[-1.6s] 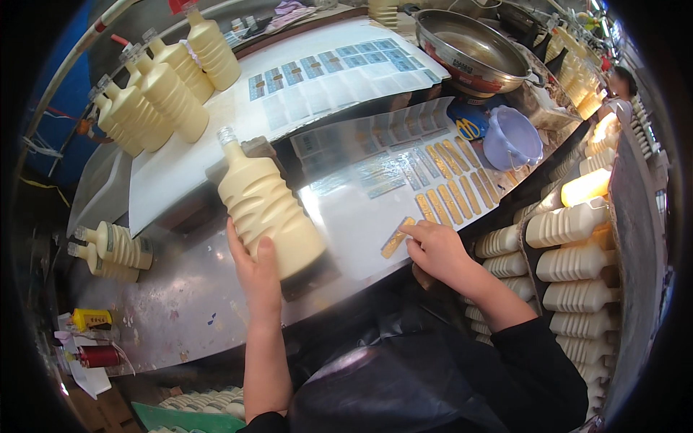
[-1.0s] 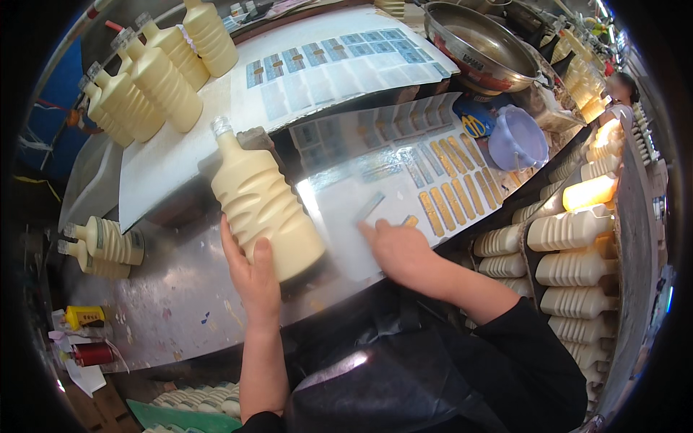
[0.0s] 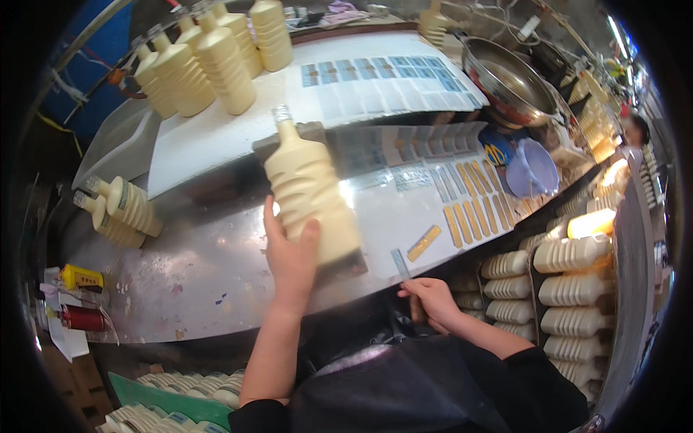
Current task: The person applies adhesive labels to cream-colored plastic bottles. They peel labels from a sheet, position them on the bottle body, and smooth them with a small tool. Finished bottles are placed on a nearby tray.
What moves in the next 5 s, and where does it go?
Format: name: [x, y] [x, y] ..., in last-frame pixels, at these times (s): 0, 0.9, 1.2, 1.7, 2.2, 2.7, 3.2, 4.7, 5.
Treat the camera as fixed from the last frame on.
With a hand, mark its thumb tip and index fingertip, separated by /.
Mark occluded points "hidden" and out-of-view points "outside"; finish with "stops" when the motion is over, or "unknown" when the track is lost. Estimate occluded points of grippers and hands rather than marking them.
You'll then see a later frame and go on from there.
brown flat scraper: [417, 309] [364, 192] [362, 192] [362, 195] [367, 188] [355, 205] [365, 199] [375, 201] [377, 204]
blue patterned strip label: [401, 265] [309, 177] [310, 173] [306, 175] [304, 183] [299, 183] [305, 180] [320, 173] [321, 177]
left hand: [310, 220]/[274, 197] [279, 170]/[276, 167] [287, 169]/[279, 166] [278, 175]/[277, 167] [270, 182]/[270, 171] [274, 182]/[268, 168] [264, 186]/[269, 167] [321, 195]/[292, 172] [321, 200]/[291, 174]
right hand: [406, 278]/[401, 291] [321, 164]/[328, 170] [327, 160]/[330, 166] [328, 161]/[333, 168] [334, 151]/[336, 158] [319, 163]/[326, 162] [331, 154]/[324, 155] [343, 158]/[327, 171] [344, 161]/[327, 169]

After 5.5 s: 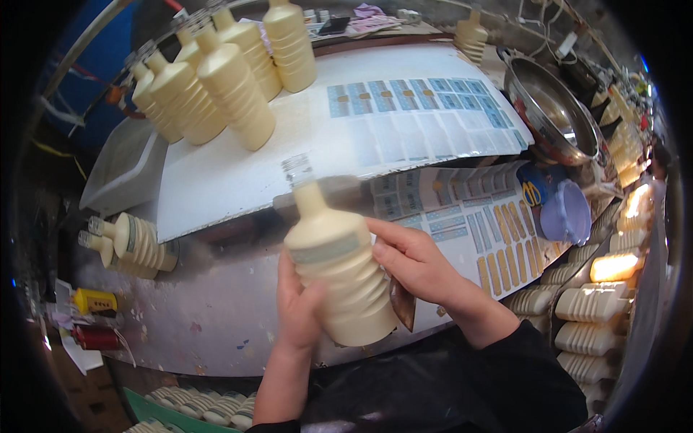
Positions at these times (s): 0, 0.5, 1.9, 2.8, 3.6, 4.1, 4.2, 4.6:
brown flat scraper: [403, 304] [398, 307] [401, 263] [366, 184] [348, 187] [308, 183] [319, 188] [319, 189]
blue patterned strip label: [325, 250] [323, 249] [334, 229] [330, 228] [327, 232] [326, 232] [326, 232] [333, 230]
left hand: [324, 277]/[305, 229] [317, 275]/[308, 227] [298, 231]/[303, 219] [269, 233]/[292, 217] [333, 263]/[311, 228] [370, 260]/[320, 221] [371, 260]/[318, 223] [372, 262]/[314, 225]
right hand: [375, 248]/[352, 222] [373, 252]/[356, 224] [359, 213]/[353, 227] [373, 171]/[364, 157] [362, 186]/[364, 150] [324, 197]/[314, 169] [331, 192]/[323, 165] [324, 197]/[318, 165]

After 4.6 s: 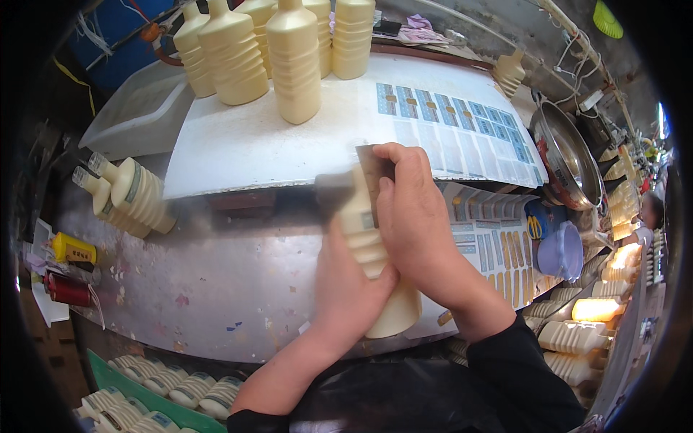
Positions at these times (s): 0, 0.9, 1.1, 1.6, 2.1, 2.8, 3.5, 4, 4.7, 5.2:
cream ribbed bottle: [376, 258] [369, 255] [369, 253] [372, 252] [390, 268] [361, 254] [361, 253] [359, 247] stops
brown flat scraper: [371, 175] [397, 179] [406, 169] [405, 180] [403, 180] [401, 181] [473, 223] [481, 240] [465, 288] [454, 314]
blue patterned strip label: [366, 221] [365, 223] [363, 220] [371, 218] [362, 216] [350, 214] [356, 219] [349, 204] stops
blue label with gold seal: [462, 114] [462, 114] [462, 114] [462, 114] [462, 114] [462, 114] [470, 147] [474, 154] stops
left hand: [400, 259]/[347, 212] [333, 212]/[343, 203] [334, 220]/[329, 199] [381, 272]/[332, 215] [392, 265]/[347, 219] [355, 269]/[310, 215] [362, 295]/[321, 245] [355, 303]/[315, 262] stops
right hand: [375, 184]/[375, 152] [409, 183]/[409, 157] [413, 180]/[416, 150] [414, 186]/[418, 159] [335, 186]/[332, 166] [416, 186]/[426, 152] [471, 181]/[470, 172] [481, 207]/[484, 188] [427, 343]/[433, 321] [457, 284]/[459, 270]

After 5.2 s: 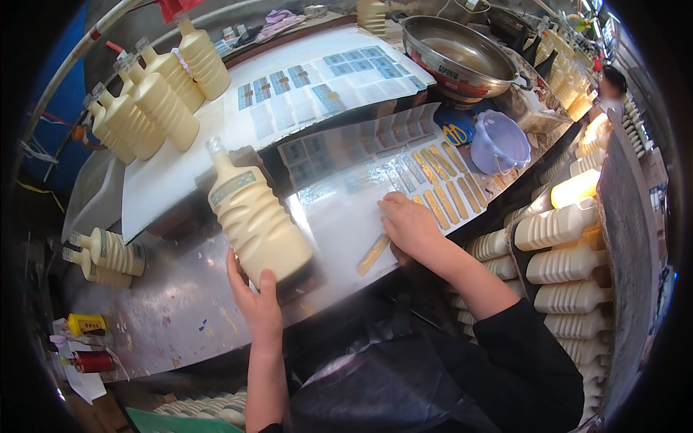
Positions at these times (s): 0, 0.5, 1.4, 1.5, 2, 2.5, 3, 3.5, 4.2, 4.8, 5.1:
brown flat scraper: [398, 252] [383, 229] [347, 171] [351, 171] [357, 223] [347, 314] [336, 285] [333, 287] [332, 285] [328, 287] [335, 286]
blue square label: hidden hidden hidden hidden [310, 189] [285, 259] [285, 263] stops
left hand: [266, 270]/[232, 249] [268, 273]/[232, 253] [278, 278]/[242, 253] [277, 277]/[242, 252] [276, 275]/[242, 251] [269, 255]/[236, 238] [274, 263]/[235, 241] [274, 263]/[236, 244] [276, 260]/[233, 245] [263, 258]/[234, 244] [272, 256]/[234, 244]
right hand: [386, 222]/[383, 208] [367, 195]/[362, 179] [338, 143]/[336, 142] [340, 139]/[338, 139] [325, 187]/[324, 199] [300, 277]/[287, 279] [288, 252]/[298, 223] [288, 257]/[294, 224] [282, 252]/[293, 237] [278, 258]/[292, 236] [283, 258]/[292, 236]

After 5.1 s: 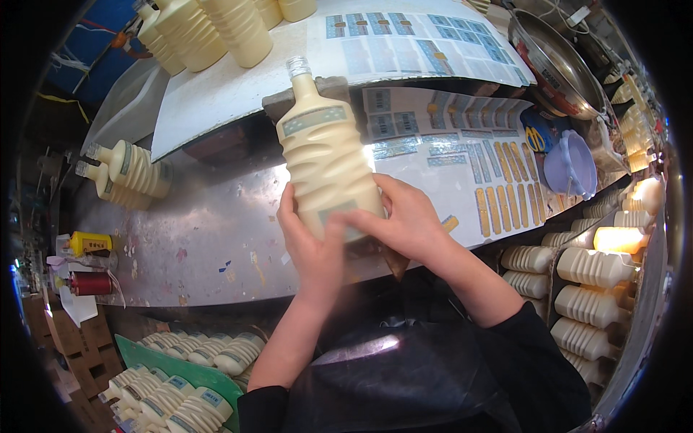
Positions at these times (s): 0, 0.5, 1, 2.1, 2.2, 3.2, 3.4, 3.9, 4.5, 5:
brown flat scraper: [396, 260] [399, 252] [392, 252] [397, 267] [396, 267] [394, 265] [395, 265] [395, 264] [404, 223] [393, 212]
left hand: [336, 209]/[290, 184] [355, 217]/[292, 187] [345, 216]/[293, 184] [320, 220]/[290, 190] [319, 221]/[290, 190] [332, 208]/[291, 187] [335, 209]/[294, 187] unknown
right hand: [349, 215]/[360, 191] [354, 200]/[366, 196] [350, 196]/[365, 195] [355, 218]/[364, 180] [355, 220]/[364, 179] [355, 214]/[368, 182] [356, 213]/[369, 181] [358, 211]/[369, 182] [389, 185]/[383, 172] [344, 240]/[324, 218]

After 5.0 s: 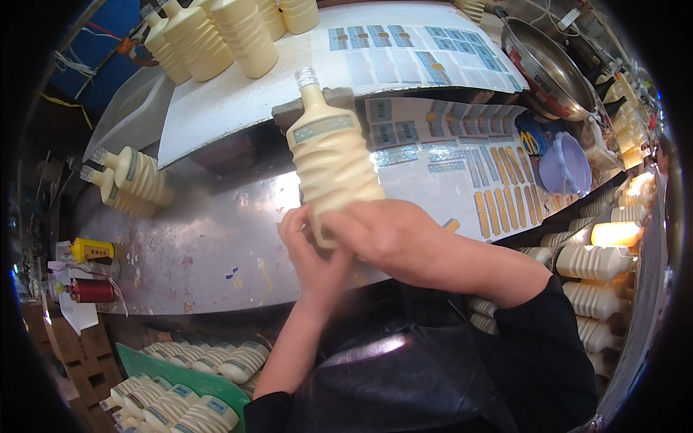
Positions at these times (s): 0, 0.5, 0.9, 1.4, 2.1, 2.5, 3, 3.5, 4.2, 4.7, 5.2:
cream ribbed bottle: [335, 169] [331, 168] [333, 168] [333, 168] [319, 170] [335, 165] [330, 167] [333, 166] [338, 179] [339, 179] [340, 172]
brown flat scraper: [398, 215] [385, 202] [390, 224] [373, 231] [359, 256] [463, 276] [463, 288] [446, 259] [382, 178] [376, 180] [376, 182]
gold strip label: [450, 226] [450, 226] [450, 226] [450, 226] [450, 226] [440, 236] [437, 242] [400, 218] [324, 131] stops
left hand: [342, 240]/[308, 205] [321, 239]/[309, 210] [341, 237]/[310, 210] [327, 238]/[302, 209] [325, 242]/[295, 209] [340, 237]/[354, 205] [343, 239]/[337, 201] [334, 221]/[295, 180] [288, 135]/[299, 140] [288, 137]/[297, 142] [309, 142]/[295, 132]
right hand: [353, 243]/[334, 221] [378, 204]/[378, 189] [393, 214]/[400, 194] [377, 222]/[381, 204] [381, 267]/[371, 258] [463, 244]/[457, 227] [455, 251]/[450, 270] [419, 219]/[420, 220] [345, 132]/[349, 139] [345, 133]/[354, 141] [335, 136]/[347, 128]

